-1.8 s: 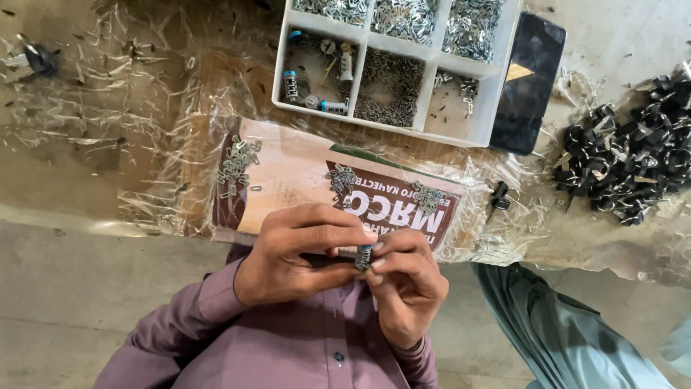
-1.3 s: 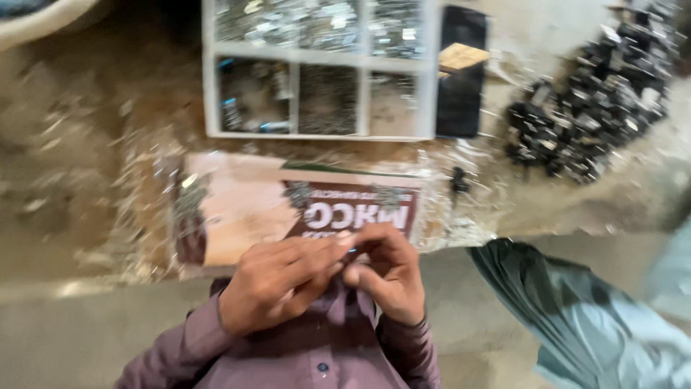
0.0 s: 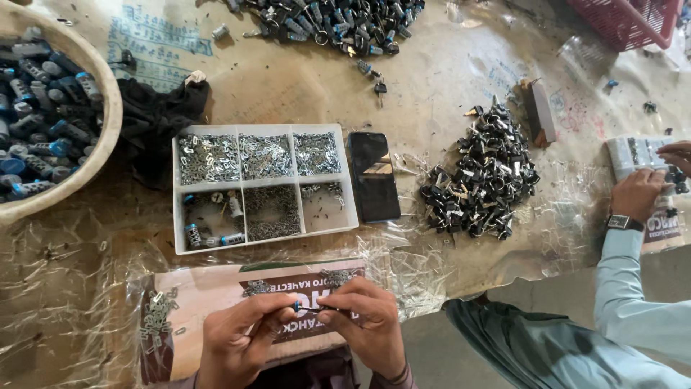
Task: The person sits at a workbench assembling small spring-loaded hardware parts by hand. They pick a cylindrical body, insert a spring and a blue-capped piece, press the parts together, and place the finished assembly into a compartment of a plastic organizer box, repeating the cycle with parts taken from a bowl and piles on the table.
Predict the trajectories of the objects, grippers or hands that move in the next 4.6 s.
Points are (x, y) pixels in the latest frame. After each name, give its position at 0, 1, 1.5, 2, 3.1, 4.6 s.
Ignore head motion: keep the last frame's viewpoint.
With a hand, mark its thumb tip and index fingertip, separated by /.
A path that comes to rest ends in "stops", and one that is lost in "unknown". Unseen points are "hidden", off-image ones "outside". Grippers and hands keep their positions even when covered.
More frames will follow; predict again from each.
blue-capped lock cylinder: (296, 308) (299, 314) (327, 313) (322, 334) hidden hidden
black-headed key set: (318, 308) (319, 312) (343, 314) hidden hidden hidden
plastic organizer box: (266, 186) (266, 186) (264, 186) (260, 199) stops
left hand: (287, 312)/(290, 297) (272, 322)/(251, 293) (281, 265)/(282, 234) (260, 276)/(257, 242) (243, 75)/(244, 42) (453, 320)/(451, 301)
right hand: (320, 315)/(322, 298) (319, 314)/(319, 305) (348, 310)/(349, 299) (341, 287)/(331, 287) (403, 183)/(408, 183) (407, 191)/(413, 187)

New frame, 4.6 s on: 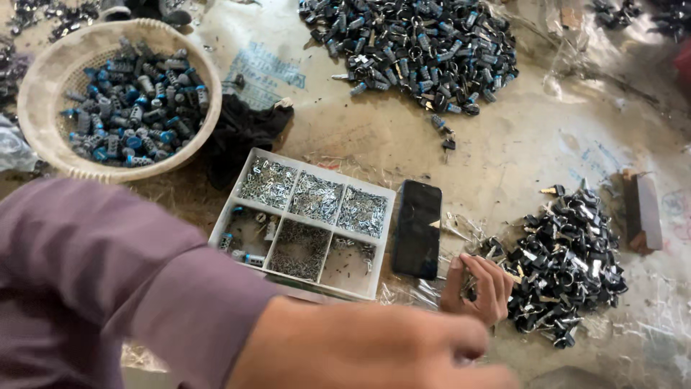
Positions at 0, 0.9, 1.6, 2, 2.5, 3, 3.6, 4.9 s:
black-headed key set: hidden hidden hidden hidden (503, 287) (449, 310) (436, 309) (436, 309)
lock cylinder with keys attached: (442, 130) (474, 100) hidden hidden hidden hidden hidden hidden
left hand: outside (498, 86)/(523, 39) (453, 114)/(496, 65) (443, 194)/(479, 188) (274, 231)/(296, 218) (254, 233)/(267, 218) (244, 241)/(253, 241) (298, 249)/(296, 221)
right hand: (460, 258)/(466, 255) (452, 270)/(461, 267) (462, 265)/(471, 261) (569, 180)/(577, 159) (503, 295)/(516, 284) (448, 296)/(453, 290) (307, 344)/(311, 337) (316, 240)/(317, 234)

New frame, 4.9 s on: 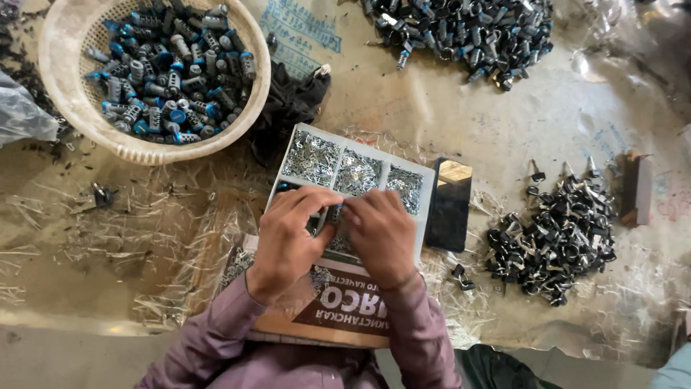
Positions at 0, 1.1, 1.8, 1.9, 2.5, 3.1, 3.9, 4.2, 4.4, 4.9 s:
blue-capped lock cylinder: (335, 213) (337, 222) (338, 226) (340, 228) (341, 228) (336, 221) (336, 222) (339, 224) stops
left hand: (337, 222)/(338, 196) (331, 237)/(336, 209) (340, 238)/(340, 211) (338, 238)/(341, 213) (338, 235)/(344, 215) (335, 235)/(336, 207) (338, 235)/(337, 206) (339, 235)/(337, 208) (338, 236)/(339, 210) (339, 238)/(343, 212)
right hand: (348, 212)/(351, 206) (344, 226)/(347, 219) (353, 235)/(351, 228) (352, 236)/(350, 229) (350, 239)/(353, 231) (349, 209)/(351, 203) (354, 219)/(355, 222) (351, 224)/(351, 225) (352, 222)/(352, 226) (350, 232)/(356, 228)

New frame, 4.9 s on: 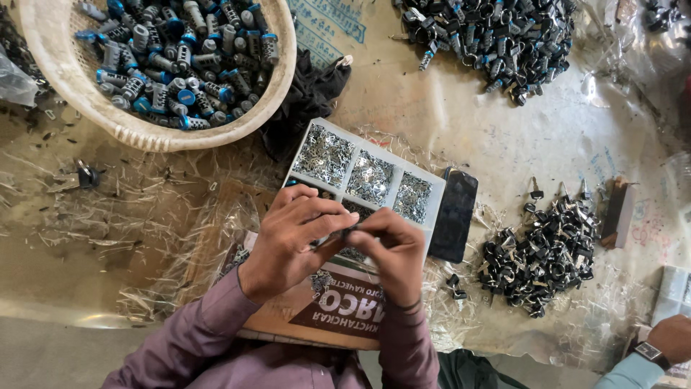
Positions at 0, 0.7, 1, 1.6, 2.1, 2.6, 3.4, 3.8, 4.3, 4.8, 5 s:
blue-capped lock cylinder: (348, 231) (347, 223) (347, 226) (347, 227) (349, 232) (344, 223) (346, 231) (350, 232) (330, 214) (326, 221) (326, 222)
left hand: (345, 241)/(353, 216) (344, 239)/(348, 210) (347, 240)/(350, 211) (346, 237)/(351, 212) (350, 239)/(355, 216) (344, 238)/(346, 208) (342, 236)/(352, 215) (349, 244)/(354, 217) (335, 228)/(333, 196) (330, 237)/(328, 203) (331, 238)/(329, 203)
right hand: (354, 234)/(360, 230) (363, 213)/(368, 203) (362, 232)/(366, 227) (358, 230)/(358, 228) (355, 233)/(363, 229) (355, 210)/(359, 206) (353, 241)/(357, 234) (355, 242)/(361, 218) (406, 291)/(409, 282) outside outside

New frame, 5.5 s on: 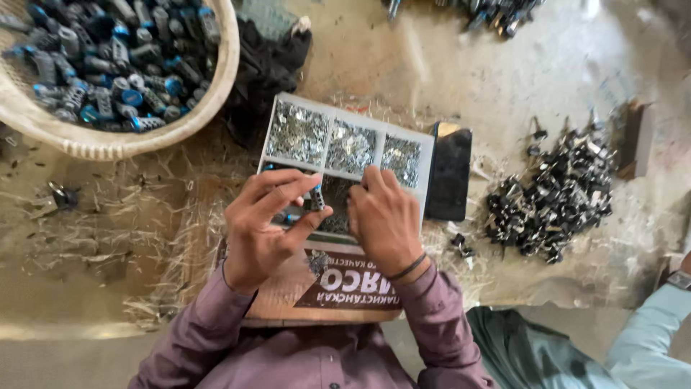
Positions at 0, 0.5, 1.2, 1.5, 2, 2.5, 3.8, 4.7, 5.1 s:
blue-capped lock cylinder: (317, 197) (332, 207) stops
left hand: (325, 211)/(316, 176) (336, 218)/(328, 186) (334, 219)/(333, 189) stops
right hand: (350, 203)/(358, 199) (358, 211)/(360, 207) (341, 214)/(347, 206) (342, 207)/(346, 198) (357, 198)/(357, 198) (346, 203)/(352, 198) (349, 204)/(346, 199) (352, 204)/(354, 200) (360, 201)/(364, 207)

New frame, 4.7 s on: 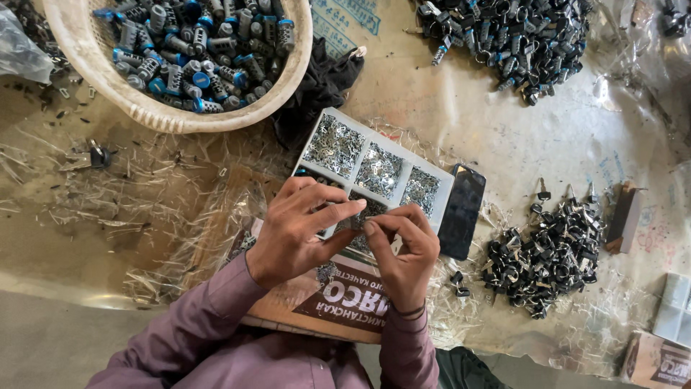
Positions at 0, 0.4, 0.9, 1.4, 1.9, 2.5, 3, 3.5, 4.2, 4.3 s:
right hand: (370, 225)/(371, 222) (376, 223)/(379, 230) (376, 218)/(380, 224) (368, 227)/(373, 223) (365, 227)/(368, 222) (366, 211)/(368, 207) (356, 216)/(355, 203) (373, 223)/(371, 224) (363, 228)/(366, 222) (374, 223)/(373, 224)

